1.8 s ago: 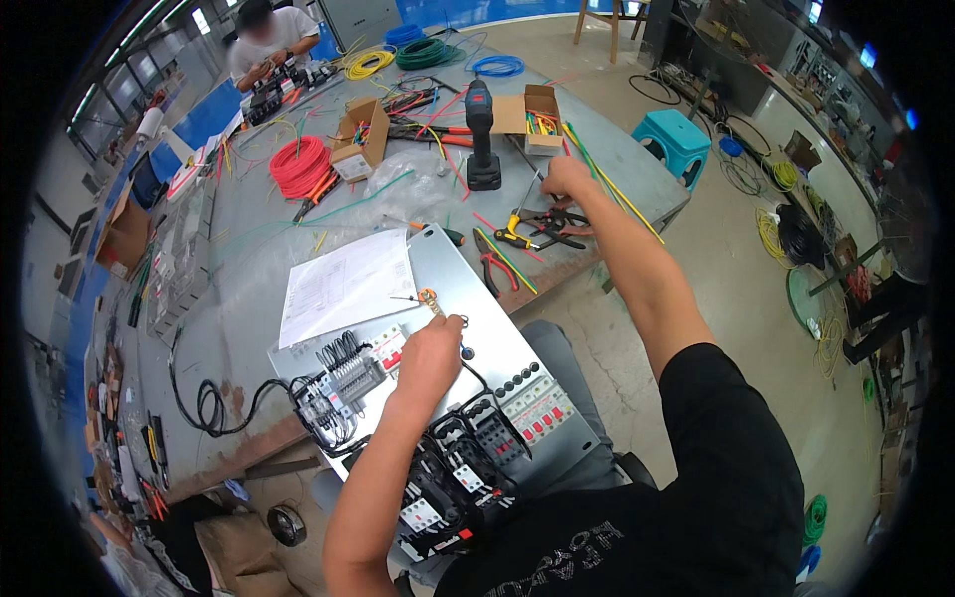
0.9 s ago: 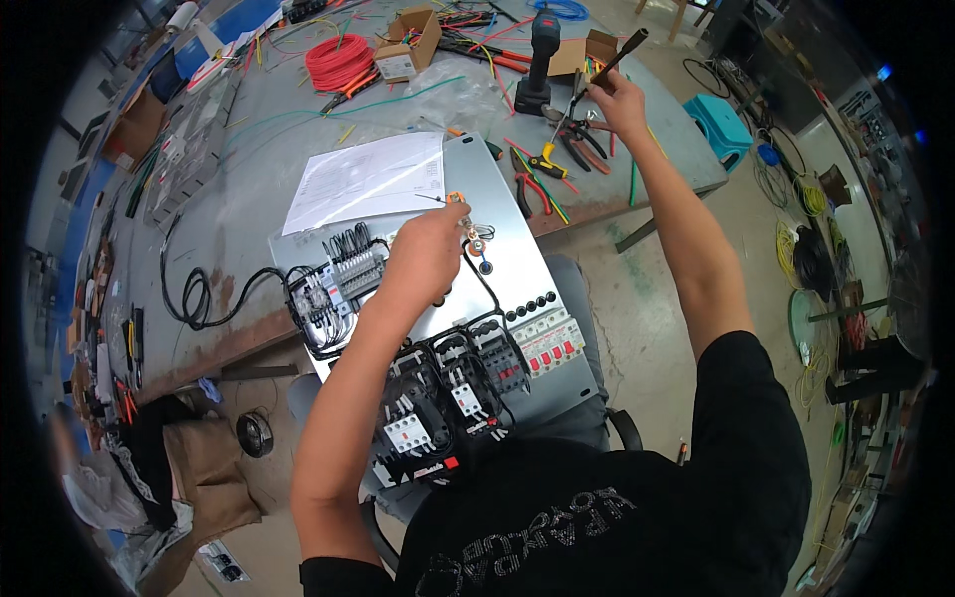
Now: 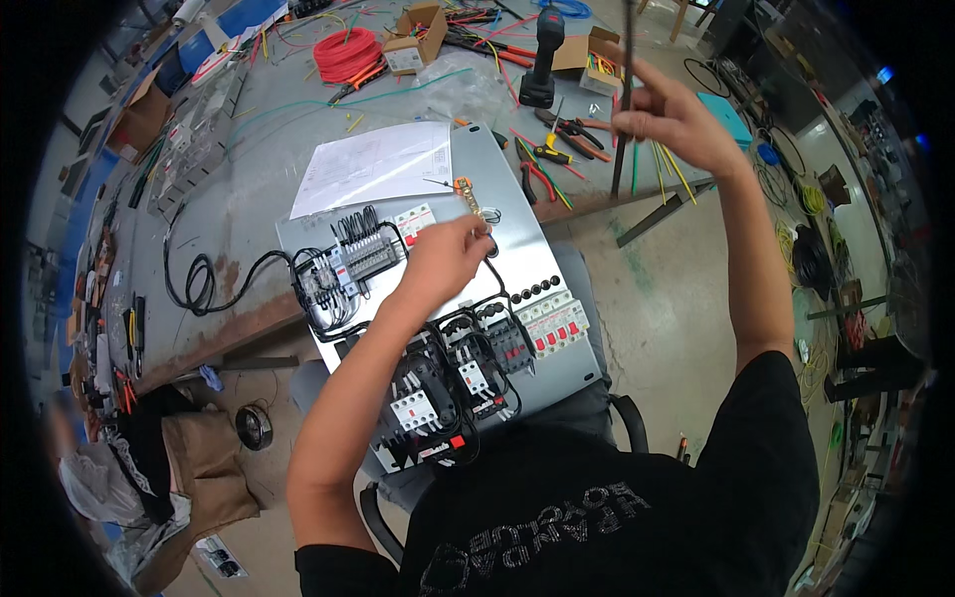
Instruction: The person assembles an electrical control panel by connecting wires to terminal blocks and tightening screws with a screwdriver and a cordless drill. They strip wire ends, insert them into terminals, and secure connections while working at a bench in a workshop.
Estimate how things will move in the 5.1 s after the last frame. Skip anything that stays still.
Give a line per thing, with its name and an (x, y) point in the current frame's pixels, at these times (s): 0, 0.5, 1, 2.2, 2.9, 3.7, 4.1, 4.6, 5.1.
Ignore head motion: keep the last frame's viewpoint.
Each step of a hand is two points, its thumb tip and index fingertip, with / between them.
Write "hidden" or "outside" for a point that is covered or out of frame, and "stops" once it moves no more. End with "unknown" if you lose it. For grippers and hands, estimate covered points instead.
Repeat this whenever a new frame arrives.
black T-handle socket wrench: (627, 82) (559, 248) (526, 156) (516, 136) (539, 142) (556, 157) (557, 153) (559, 151) (541, 159)
left hand: (489, 245)/(484, 234) (628, 338)/(642, 313) (471, 259)/(472, 239) (511, 303)/(502, 258) (516, 238)/(500, 222) (511, 223)/(508, 215) stops
right hand: (619, 117)/(605, 54) (562, 239)/(528, 227) (512, 178)/(512, 175) (500, 184)/(499, 171) (516, 170)/(518, 164) (613, 113)/(550, 43) (603, 106)/(561, 52) (606, 105)/(594, 57) (544, 119)/(513, 94)

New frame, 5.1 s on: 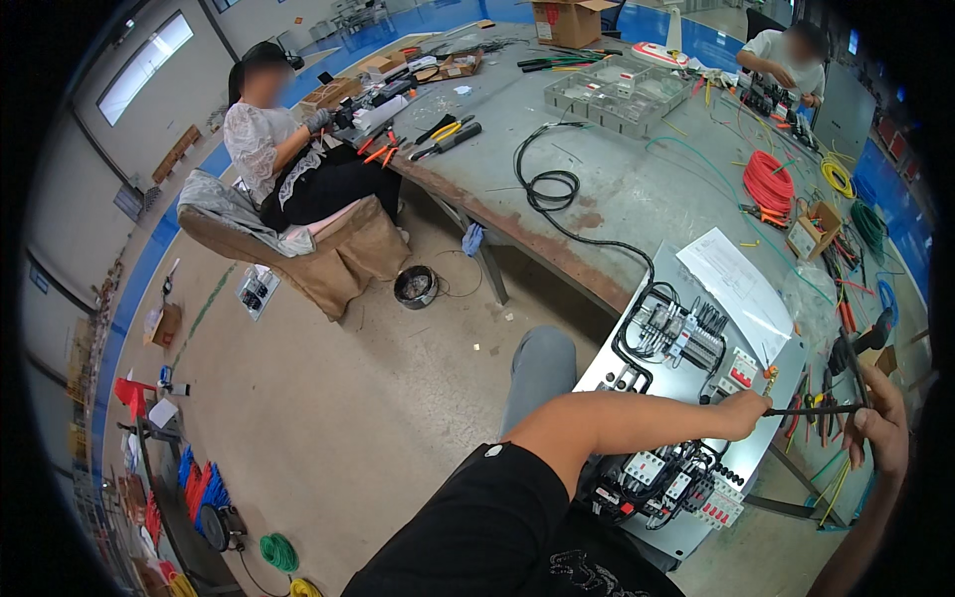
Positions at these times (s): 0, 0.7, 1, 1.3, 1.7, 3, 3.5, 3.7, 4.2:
black T-handle socket wrench: (818, 410) (820, 411) (824, 410) (819, 414) hidden (808, 391) (808, 398) (808, 391) (815, 389)
left hand: (747, 420)/(757, 412) (746, 420)/(758, 412) (747, 419)/(759, 412) (744, 419)/(757, 414) (737, 421)/(755, 412) (738, 421)/(728, 425) stops
right hand: (859, 407)/(854, 368) (869, 399)/(866, 374) (876, 410)/(867, 403) (870, 401)/(875, 399) (847, 459)/(863, 413) (856, 405)/(861, 395) (865, 415)/(865, 391) (862, 387)/(872, 364) (863, 367)/(875, 362)

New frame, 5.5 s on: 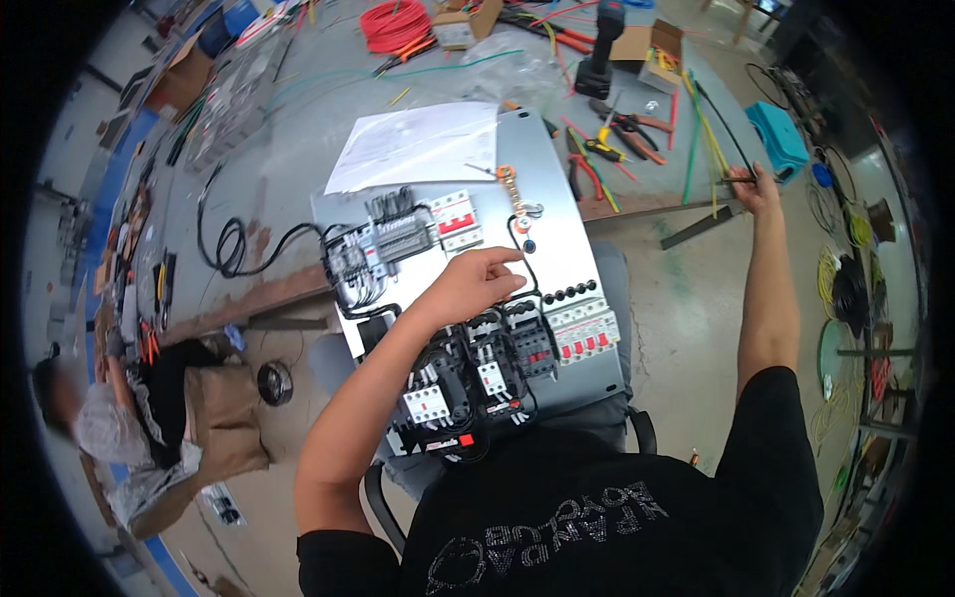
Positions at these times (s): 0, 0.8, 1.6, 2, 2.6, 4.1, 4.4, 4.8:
bundle of yellow wires: (712, 140) (712, 140) (712, 140) (712, 140) (712, 140) (685, 152) (678, 147) (678, 147)
left hand: (522, 280)/(524, 258) (376, 276)/(363, 252) (418, 255)/(399, 220) (405, 256)/(389, 224) (405, 261)/(387, 227) (448, 268)/(424, 212) stops
right hand: (761, 164)/(747, 167) (683, 182)/(686, 196) (573, 257)/(594, 262) (560, 253)/(584, 253) (630, 199)/(640, 204) (674, 136)/(685, 141) (687, 135)/(689, 141) (695, 142)/(696, 143)

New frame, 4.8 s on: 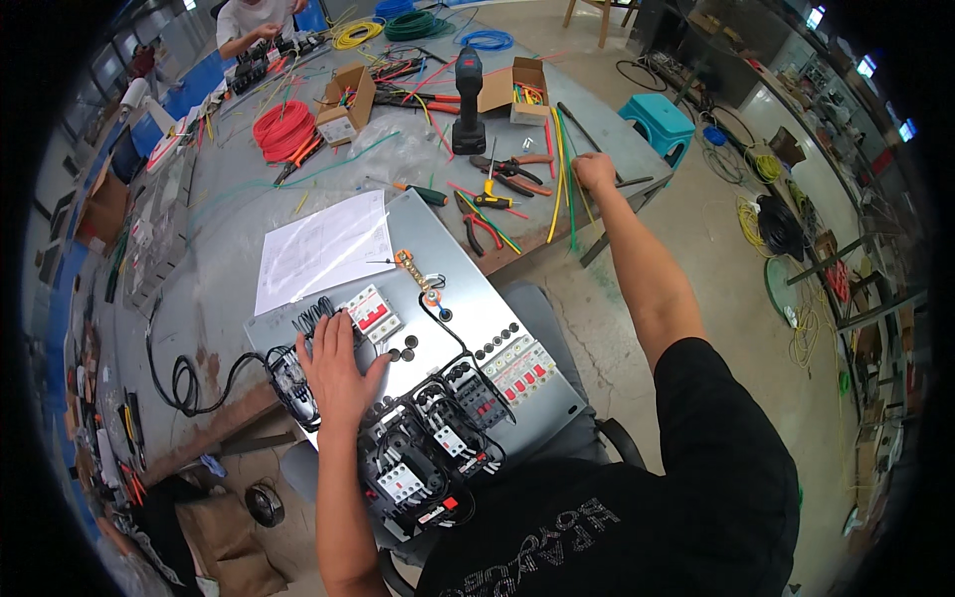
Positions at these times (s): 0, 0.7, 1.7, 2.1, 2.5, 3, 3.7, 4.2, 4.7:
bundle of yellow wires: (561, 173) (559, 169) (554, 126) (279, 76) (263, 190) (277, 295) (286, 332) (307, 329) (318, 342)
left hand: (382, 359)/(344, 315) (383, 360)/(346, 320) (348, 306)/(311, 260) (250, 84)/(326, 43) (238, 231)/(290, 167) (269, 364)/(304, 326) (281, 399)/(295, 372) (308, 408)/(331, 389) (320, 412)/(300, 382)
right hand: (576, 162)/(578, 162) (557, 168)/(571, 162) (558, 130)/(561, 141) (402, 251)/(391, 237) (254, 3)/(215, 51) (237, 56)/(239, 177) (294, 84)/(279, 173) (300, 127)/(254, 187) (348, 114)/(294, 192)

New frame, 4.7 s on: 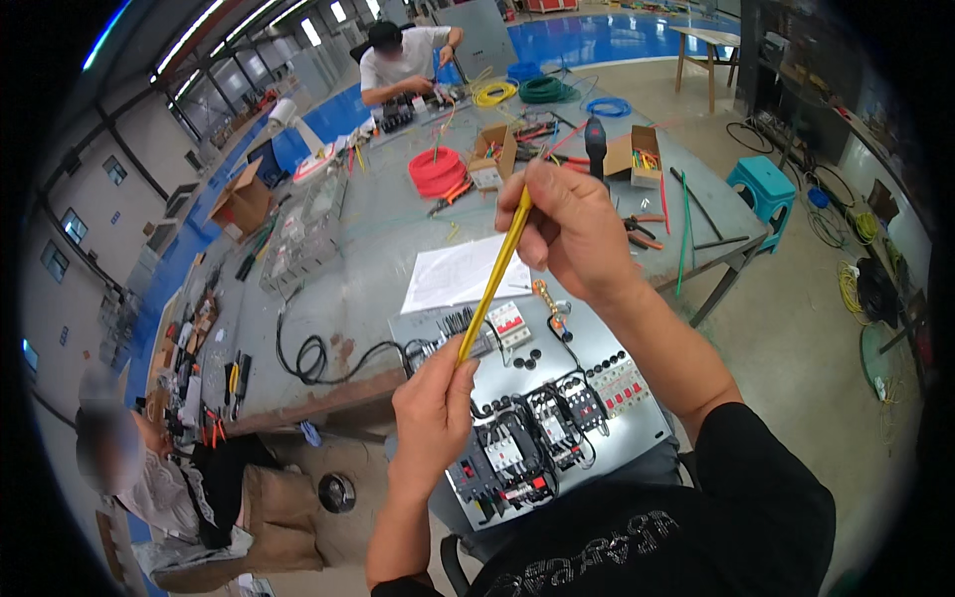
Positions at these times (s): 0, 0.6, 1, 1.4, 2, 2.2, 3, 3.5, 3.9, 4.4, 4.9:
bundle of yellow wires: (483, 306) (473, 308) (467, 288) (474, 270) (490, 293) (490, 298) (458, 346) (444, 351) (441, 350) (438, 352) (436, 358)
left hand: (469, 358)/(462, 331) (462, 358)/(472, 339) (468, 302)/(471, 290) (468, 289)/(485, 287) (487, 301)/(492, 296) (489, 308)/(492, 295) (488, 334)/(483, 313) (477, 336)/(471, 329) stops
right hand: (538, 162)/(500, 199) (528, 143)/(494, 180) (517, 168)/(476, 204) (501, 222)/(464, 234) (508, 252)/(488, 270) (508, 270)/(496, 279) (514, 308)/(519, 306) (512, 325)/(534, 303) (508, 318)/(528, 298) (507, 319)/(521, 297) (509, 325)/(516, 297)

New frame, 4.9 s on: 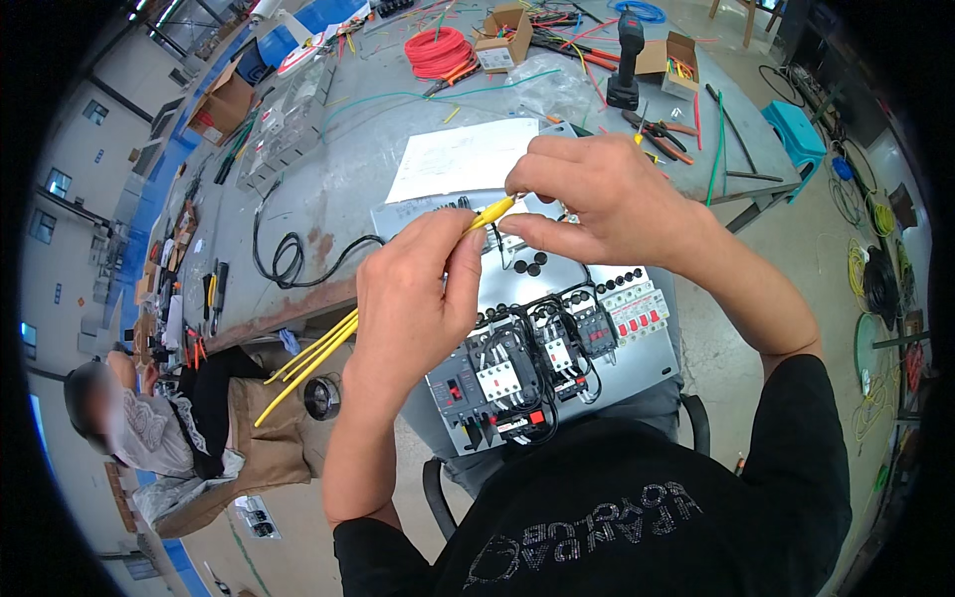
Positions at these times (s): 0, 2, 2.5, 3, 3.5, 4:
bundle of yellow wires: (418, 269) (418, 293) (429, 314) (413, 282) (455, 260) (449, 239)
left hand: (476, 236)/(473, 228) (498, 270)/(511, 237) (488, 280)/(515, 245) (468, 238)/(479, 198) (461, 269)/(458, 230) (451, 260)/(430, 180)
right hand: (518, 229)/(531, 193) (462, 162)/(424, 262) (485, 168)/(441, 282) (476, 91)/(415, 193) (515, 170)/(480, 158) (478, 222)/(484, 154)

